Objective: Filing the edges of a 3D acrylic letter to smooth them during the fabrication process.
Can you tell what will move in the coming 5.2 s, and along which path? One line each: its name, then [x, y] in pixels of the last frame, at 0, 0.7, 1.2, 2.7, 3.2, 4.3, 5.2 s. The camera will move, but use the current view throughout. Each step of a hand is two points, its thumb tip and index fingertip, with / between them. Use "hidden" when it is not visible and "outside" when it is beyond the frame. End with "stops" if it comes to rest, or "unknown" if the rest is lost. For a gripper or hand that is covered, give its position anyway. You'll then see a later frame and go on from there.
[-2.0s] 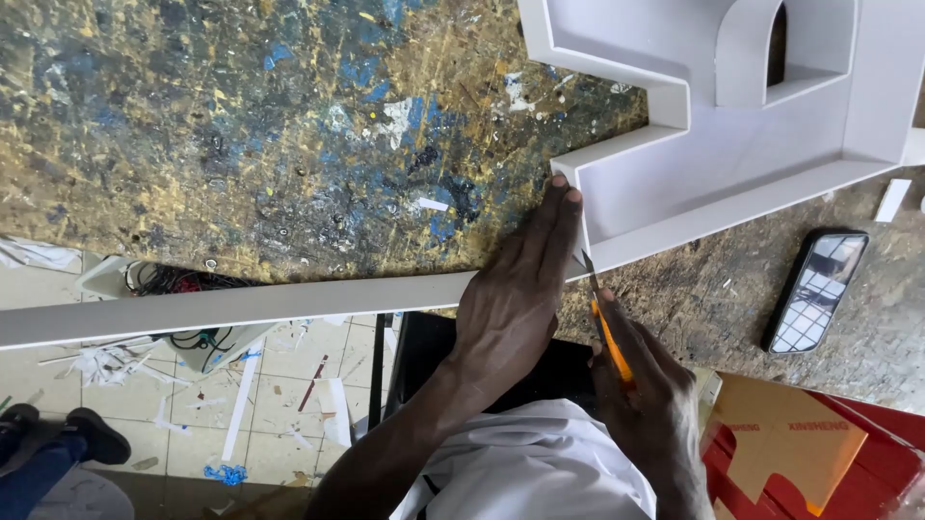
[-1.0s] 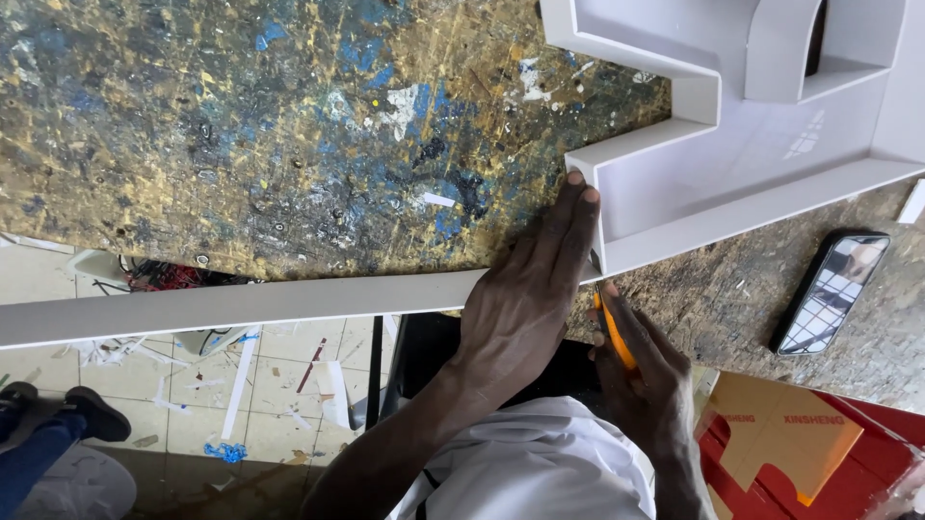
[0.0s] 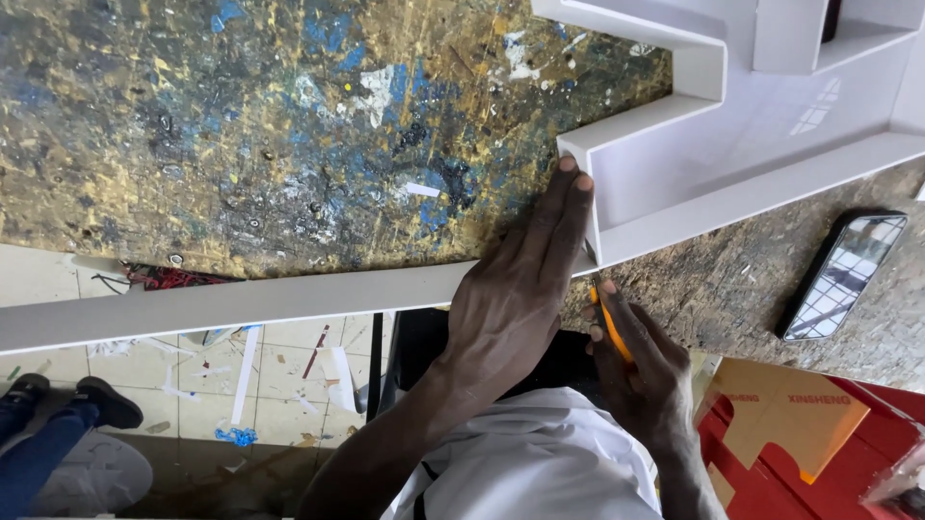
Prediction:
long white plastic strip: [246, 303] [246, 303] [246, 303] [292, 340] outside outside outside
orange utility knife: [610, 321] [611, 321] [601, 316] [709, 330] outside [795, 385] [696, 322]
left hand: [544, 261]/[582, 187] [543, 257]/[584, 186] [543, 254]/[583, 188] [638, 355]/[690, 337] [915, 497]/outside [772, 468]/[754, 368] [684, 358]/[709, 312]
right hand: [597, 334]/[608, 289] [599, 335]/[609, 285] [610, 340]/[600, 285] [674, 340]/[715, 303] [921, 397]/outside [849, 399]/[792, 343] [694, 312]/[673, 287]

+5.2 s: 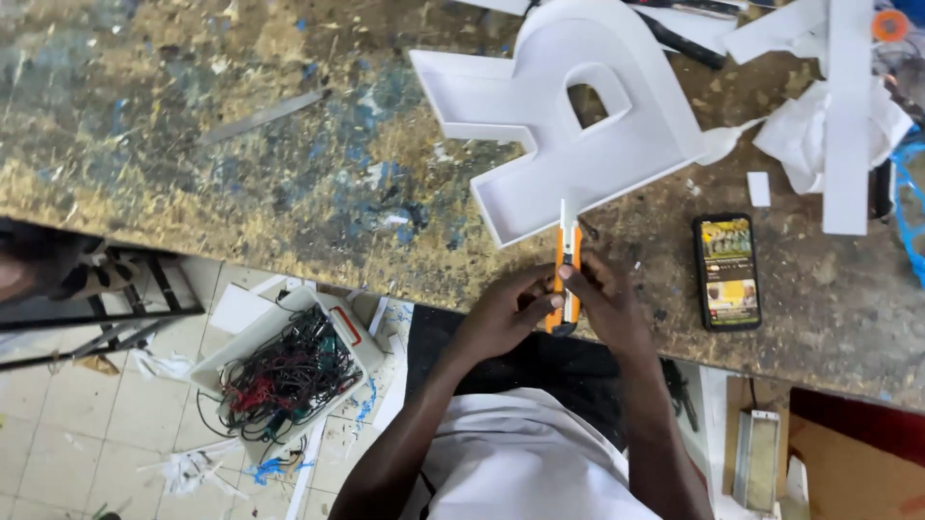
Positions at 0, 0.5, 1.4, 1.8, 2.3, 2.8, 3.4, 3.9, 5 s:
white acrylic 3D letter R: [561, 127] [561, 127] [561, 127] [561, 127] [562, 118] [504, 137] [483, 183] [561, 121] [446, 158]
orange utility knife: [567, 274] [504, 254] [320, 127] [55, 63] stops
flat metal file: [264, 116] [264, 116] [292, 201] [406, 204] [630, 237] [669, 247] [660, 269] [695, 238] [591, 231]
left hand: [558, 295]/[566, 260] [455, 257]/[461, 238] [283, 217]/[279, 222] [402, 215]/[397, 212] [576, 225]/[573, 198] [504, 235]/[510, 211] [582, 273]/[565, 246] [679, 292]/[619, 184] [587, 208]/[600, 188]
right hand: [560, 265]/[555, 262] [504, 240]/[485, 240] [310, 148]/[313, 108] [423, 250]/[424, 208] [606, 264]/[607, 229] [660, 263]/[644, 241] [645, 282]/[658, 231] [651, 272]/[638, 245] [585, 251]/[596, 218]

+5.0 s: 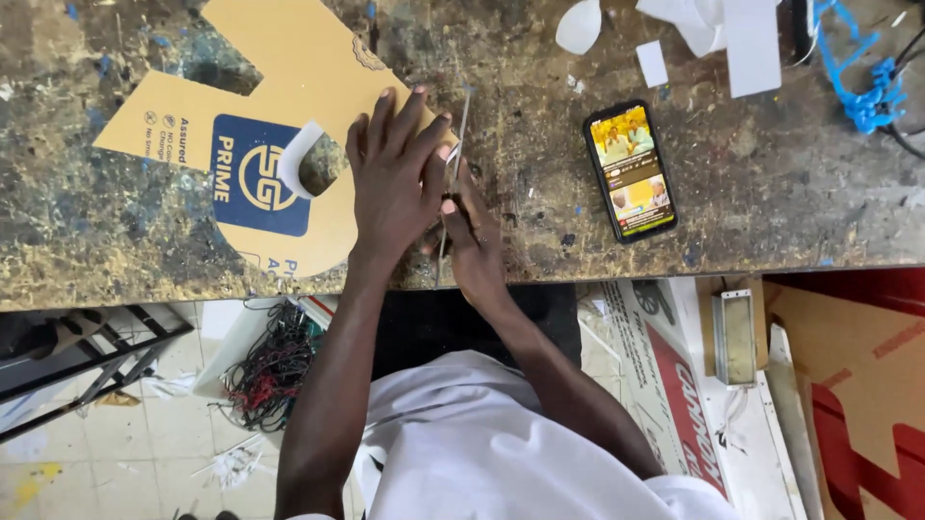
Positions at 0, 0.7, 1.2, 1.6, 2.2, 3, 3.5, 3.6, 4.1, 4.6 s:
white acrylic 3D letter R: [282, 130] [280, 103] [272, 54] [229, 105] [233, 98] [161, 104] [156, 106] [195, 118] [171, 116] [195, 114]
flat metal file: [455, 173] [462, 128] [408, 211] [372, 233] [367, 279] [317, 229] [382, 290] [347, 244] [372, 245] [285, 292]
left hand: [440, 149]/[451, 121] [420, 172]/[390, 128] [393, 267]/[345, 229] [304, 296]/[292, 216] [286, 268]/[299, 228] [240, 314]/[288, 274] [214, 331]/[265, 288] [249, 320]/[296, 282] [208, 333]/[261, 297] [345, 338]/[252, 260]
right hand: [445, 202]/[460, 156] [465, 207]/[476, 154] [427, 304]/[432, 243] [413, 324]/[398, 269] [409, 349]/[386, 296] [364, 317]/[343, 261] [435, 376]/[412, 326] [409, 337]/[365, 296] [439, 341]/[413, 269] [375, 363]/[327, 300]

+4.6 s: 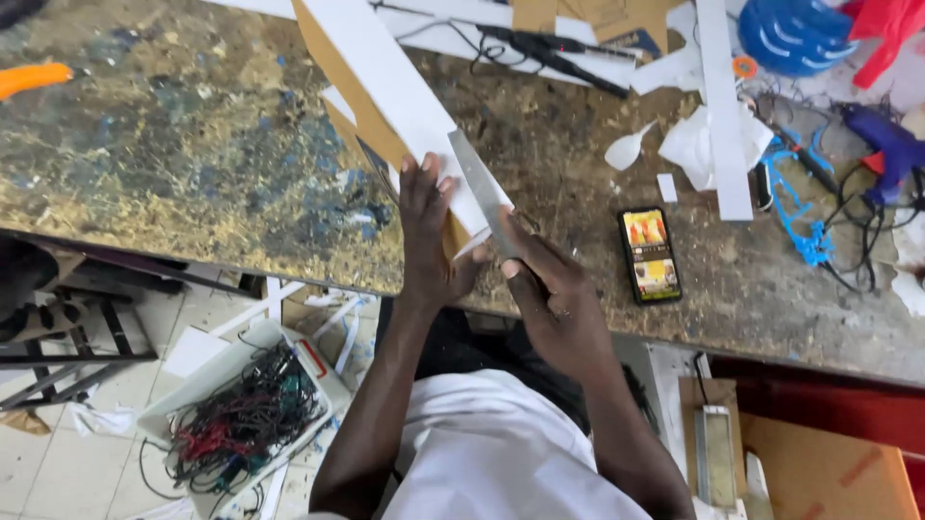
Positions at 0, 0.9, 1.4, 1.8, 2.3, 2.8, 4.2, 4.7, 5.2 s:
white acrylic 3D letter R: [393, 116] [408, 112] [417, 113] [417, 118] [424, 110] [409, 105] [389, 103] [389, 97] [399, 94]
flat metal file: [481, 195] [482, 199] [489, 204] [494, 199] [496, 206] [490, 223] [490, 164] [476, 212] [486, 185]
left hand: [486, 255]/[452, 180] [479, 223]/[442, 173] [483, 218]/[450, 170] [485, 217]/[446, 175] [487, 210]/[459, 167] [461, 174]/[485, 152] [439, 164]/[464, 127] [435, 160]/[444, 103] [433, 162]/[437, 99]
right hand: [517, 263]/[507, 205] [514, 296]/[498, 243] [517, 275]/[501, 222] [534, 276]/[517, 213] [531, 287]/[519, 228] [483, 274]/[504, 230] [496, 234]/[508, 182] [490, 275]/[499, 219] [505, 257]/[507, 202]

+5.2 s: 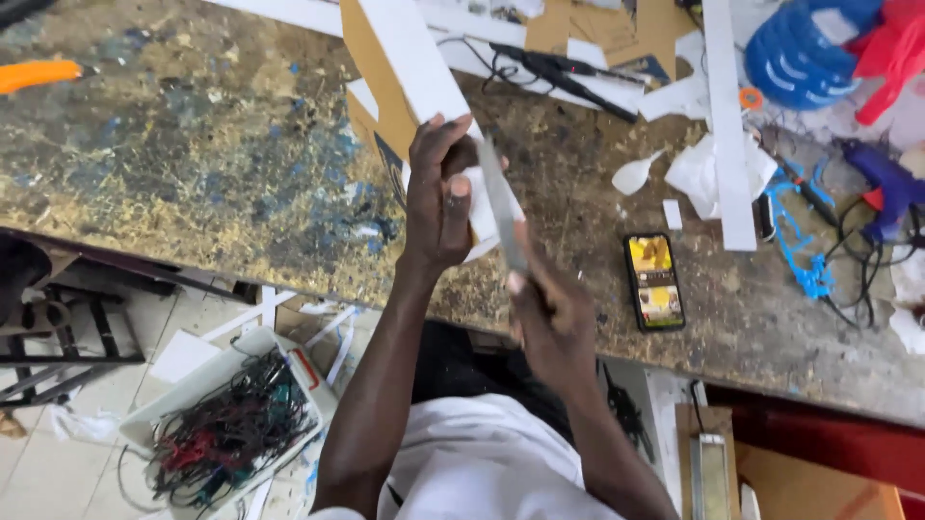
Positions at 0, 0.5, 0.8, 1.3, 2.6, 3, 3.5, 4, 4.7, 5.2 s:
white acrylic 3D letter R: [422, 118] [416, 128] [409, 116] [415, 116] [413, 100] [436, 117] [466, 107] [571, 123] [579, 134] [571, 135]
flat metal file: [503, 211] [486, 226] [501, 232] [496, 181] [490, 238] [514, 191] [535, 257] [716, 280] [703, 295] [681, 244]
left hand: [453, 187]/[458, 124] [461, 179]/[421, 109] [445, 173]/[434, 115] [457, 171]/[443, 114] [441, 165]/[475, 139] [449, 168]/[421, 115] [519, 211]/[447, 152] [632, 250]/[600, 189] [647, 259]/[616, 199] [639, 256]/[605, 197]
right hand: [519, 283]/[522, 229] [499, 289]/[508, 238] [514, 295]/[523, 244] [508, 243]/[514, 193] [504, 303]/[507, 253] [515, 260]/[529, 208] [526, 298]/[546, 251] [697, 307]/[708, 288] [685, 317]/[679, 295] [673, 266]/[670, 245]

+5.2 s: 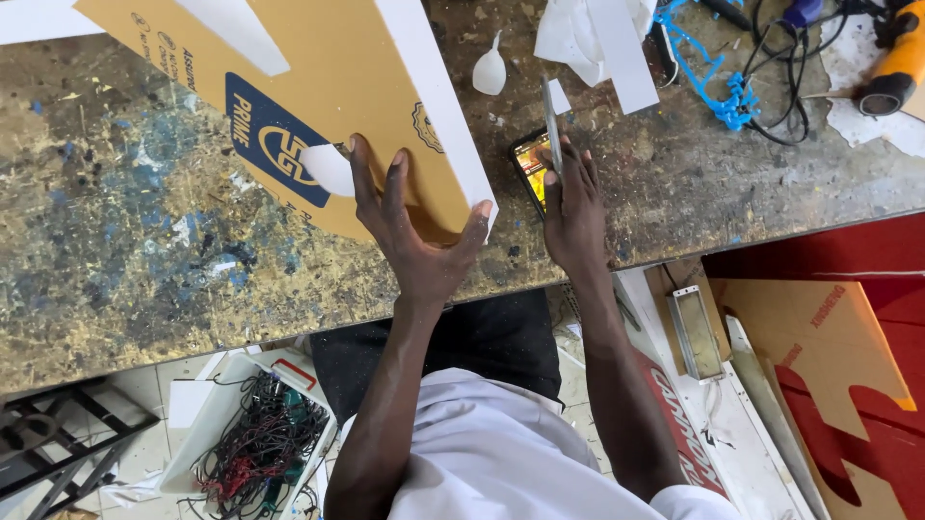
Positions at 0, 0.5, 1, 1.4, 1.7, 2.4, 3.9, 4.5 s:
white acrylic 3D letter R: [318, 94] [294, 102] [196, 159] [123, 182] [121, 182] outside [81, 186] [51, 169]
flat metal file: [554, 144] [564, 155] [424, 219] [346, 300] [340, 228] [356, 242] [322, 236] [329, 246]
left hand: [484, 202]/[400, 158] [453, 207]/[352, 161] [295, 237]/[186, 196] [200, 245]/[120, 205] [201, 233]/[125, 197] [222, 292]/[62, 244] [227, 245]/[107, 201] [207, 248]/[95, 205]
right hand: [550, 176]/[545, 148] [553, 199]/[551, 169] [432, 265]/[428, 219] [367, 332]/[346, 304] [369, 298]/[357, 251] [393, 313]/[379, 256] [364, 292]/[329, 251] [367, 297]/[340, 254]

